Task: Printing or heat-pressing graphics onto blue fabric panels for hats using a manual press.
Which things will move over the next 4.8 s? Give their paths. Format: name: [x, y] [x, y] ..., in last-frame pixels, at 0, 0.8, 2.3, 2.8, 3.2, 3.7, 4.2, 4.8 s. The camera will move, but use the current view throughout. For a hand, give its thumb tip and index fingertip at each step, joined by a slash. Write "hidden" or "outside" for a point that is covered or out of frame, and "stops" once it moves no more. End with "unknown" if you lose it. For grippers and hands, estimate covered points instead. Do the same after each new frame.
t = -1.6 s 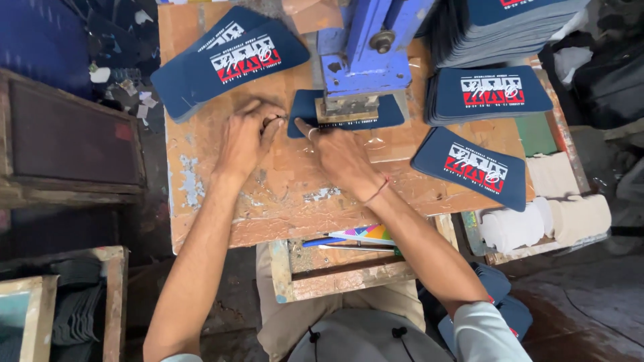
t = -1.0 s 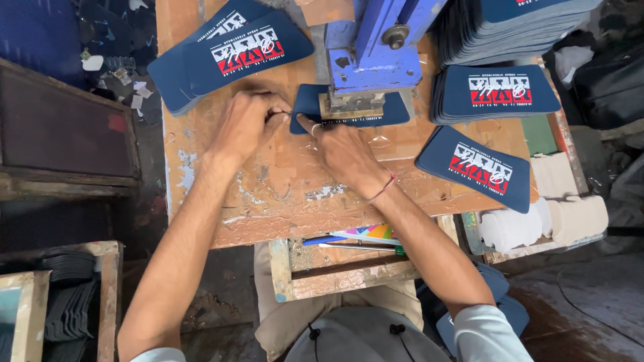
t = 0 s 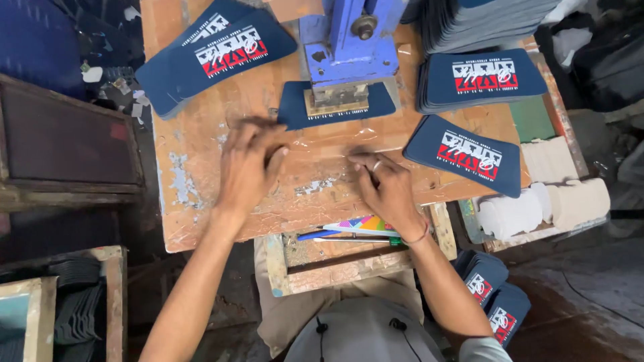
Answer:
left hand: [283, 147]/[281, 132] [286, 151]/[280, 136] [292, 149]/[284, 93] [288, 173]/[293, 123] [306, 164]/[296, 123] [305, 173]/[307, 166] outside [270, 142]/[279, 120]
right hand: [360, 165]/[353, 156] [354, 167]/[348, 158] [346, 168]/[344, 161] [346, 170]/[344, 162] [346, 169]/[344, 161] [346, 170]/[343, 162] [347, 171]/[344, 163] [296, 155]/[301, 147]

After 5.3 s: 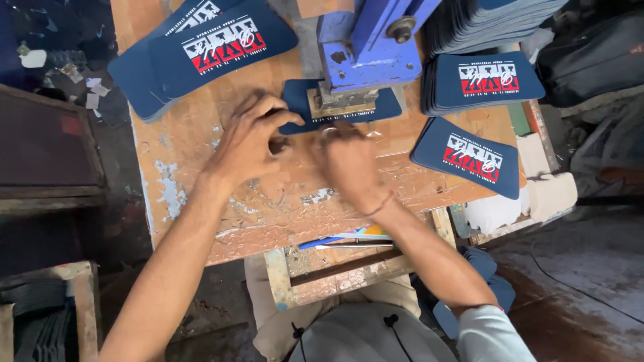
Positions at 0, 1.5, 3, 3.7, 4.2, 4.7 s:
left hand: [284, 146]/[296, 124] [286, 148]/[296, 130] [295, 147]/[301, 126] [312, 145]/[304, 134] [353, 138]/[348, 131] [346, 134]/[347, 128]
right hand: [313, 140]/[324, 144] [306, 145]/[318, 133] [326, 165]/[317, 141] [390, 171]/[387, 160] [392, 179]/[390, 167] [391, 184]/[388, 169]

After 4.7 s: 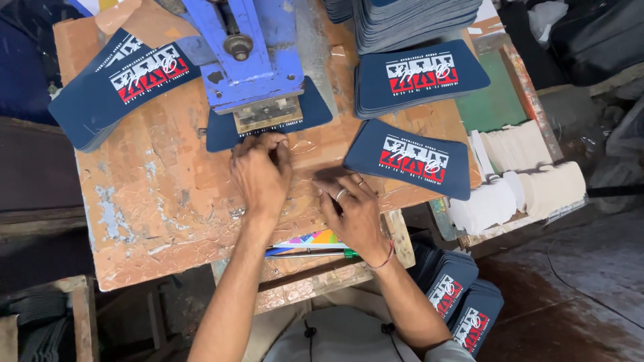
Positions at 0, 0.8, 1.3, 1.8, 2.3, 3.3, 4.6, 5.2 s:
navy printed fabric panel: [269, 117] [269, 117] [269, 117] [269, 117] [261, 122] stops
left hand: [281, 146]/[281, 139] [283, 139]/[281, 142] [305, 166]/[291, 155] [306, 159]/[306, 158] [307, 183]/[306, 176] [306, 188]/[305, 178] stops
right hand: [324, 194]/[317, 179] [324, 192]/[318, 180] [327, 193]/[319, 181] [328, 189]/[323, 178] [299, 144]/[307, 138] [309, 147]/[310, 142] [293, 147]/[298, 134] [292, 148]/[297, 137]

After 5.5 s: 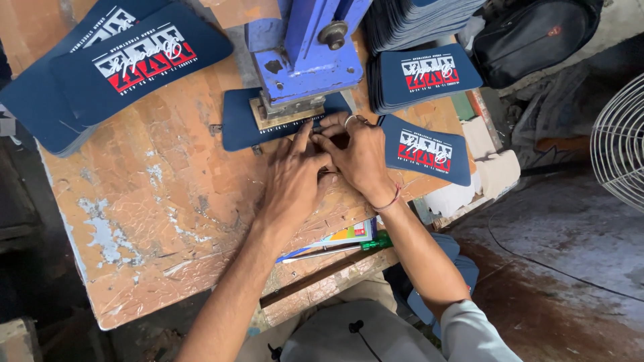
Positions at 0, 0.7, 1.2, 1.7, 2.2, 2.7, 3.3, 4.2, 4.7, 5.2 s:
navy printed fabric panel: [287, 116] [288, 115] [290, 116] [292, 114] [298, 111] stops
strip of brown tape: hidden hidden hidden [330, 144] [324, 143] [337, 146] [340, 157] [318, 143] [322, 145] [324, 145]
left hand: [331, 181]/[327, 168] [332, 179]/[332, 163] [334, 180]/[331, 165] [334, 178]/[332, 168] [330, 172]/[330, 157] [329, 161]/[325, 139] [324, 150]/[323, 144] [310, 129]/[300, 127] [316, 153]/[308, 139] [328, 166]/[303, 130]
right hand: [318, 136]/[324, 123] [321, 138]/[327, 124] [321, 135]/[326, 121] [340, 143]/[327, 130] [336, 148]/[322, 134] [362, 158]/[331, 126] [351, 155]/[362, 130] [327, 124]/[342, 123] [340, 149]/[340, 134] [335, 160]/[345, 121]

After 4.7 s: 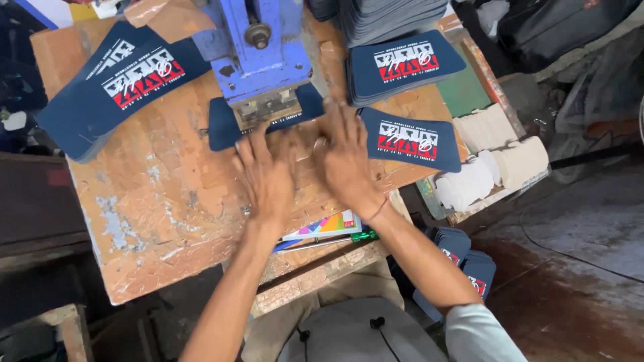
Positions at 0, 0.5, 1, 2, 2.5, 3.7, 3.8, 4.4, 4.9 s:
navy printed fabric panel: [267, 116] [267, 116] [267, 116] [247, 88] [182, 75] [119, 79] stops
navy printed fabric panel: [408, 140] [408, 140] [408, 140] [406, 141] [314, 189] [314, 199] [316, 201] [333, 203] [333, 203]
piece of brown tape: [176, 19] [176, 19] [176, 19] [176, 19] [176, 19] [176, 19] outside [256, 183] [241, 154]
left hand: [294, 151]/[286, 138] [305, 163]/[280, 131] [321, 179]/[309, 144] [213, 81]/[207, 72] [125, 71]/[122, 65] [159, 18]/outside outside [238, 183]/[234, 191] [220, 153]/[218, 169]
right hand: [319, 146]/[317, 132] [312, 157]/[321, 119] [328, 178]/[319, 150] [402, 152]/[400, 144] [302, 222]/[298, 203] [303, 220]/[303, 207] [305, 220]/[306, 208] [261, 207]/[271, 153] [244, 145]/[256, 132]

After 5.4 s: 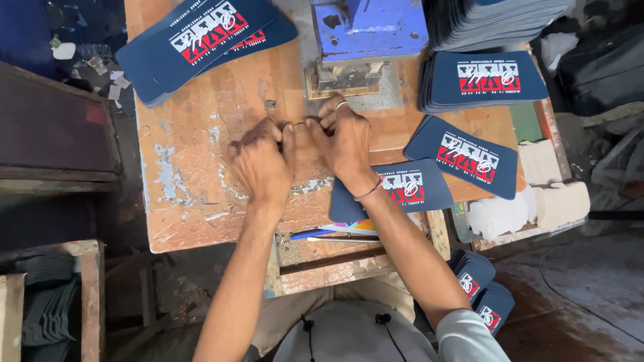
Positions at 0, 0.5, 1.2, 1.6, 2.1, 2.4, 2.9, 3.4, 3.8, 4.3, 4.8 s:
navy printed fabric panel: [394, 189] [394, 189] [394, 189] [392, 190] [327, 123] [324, 92] [329, 91] [334, 91] stops
piece of brown tape: [300, 134] [299, 141] [307, 151] [296, 134] stops
strip of brown tape: hidden hidden [361, 142] [360, 123] stops
left hand: [290, 125]/[280, 142] [304, 158]/[299, 128] [327, 180]/[314, 140] [320, 181]/[317, 144] [250, 49]/[246, 29] [277, 98]/[276, 68] [281, 97]/[280, 66] [285, 102]/[285, 67] [284, 105]/[285, 71] [289, 100]/[288, 67] [203, 1]/outside
right hand: [310, 120]/[324, 112] [313, 158]/[308, 123] [370, 171]/[351, 138] [388, 223]/[384, 197] [292, 188]/[302, 134] [292, 161]/[296, 114] [302, 159]/[312, 122] [306, 160]/[314, 123] [305, 155]/[309, 125] [308, 162]/[311, 126] [331, 223]/[327, 194]

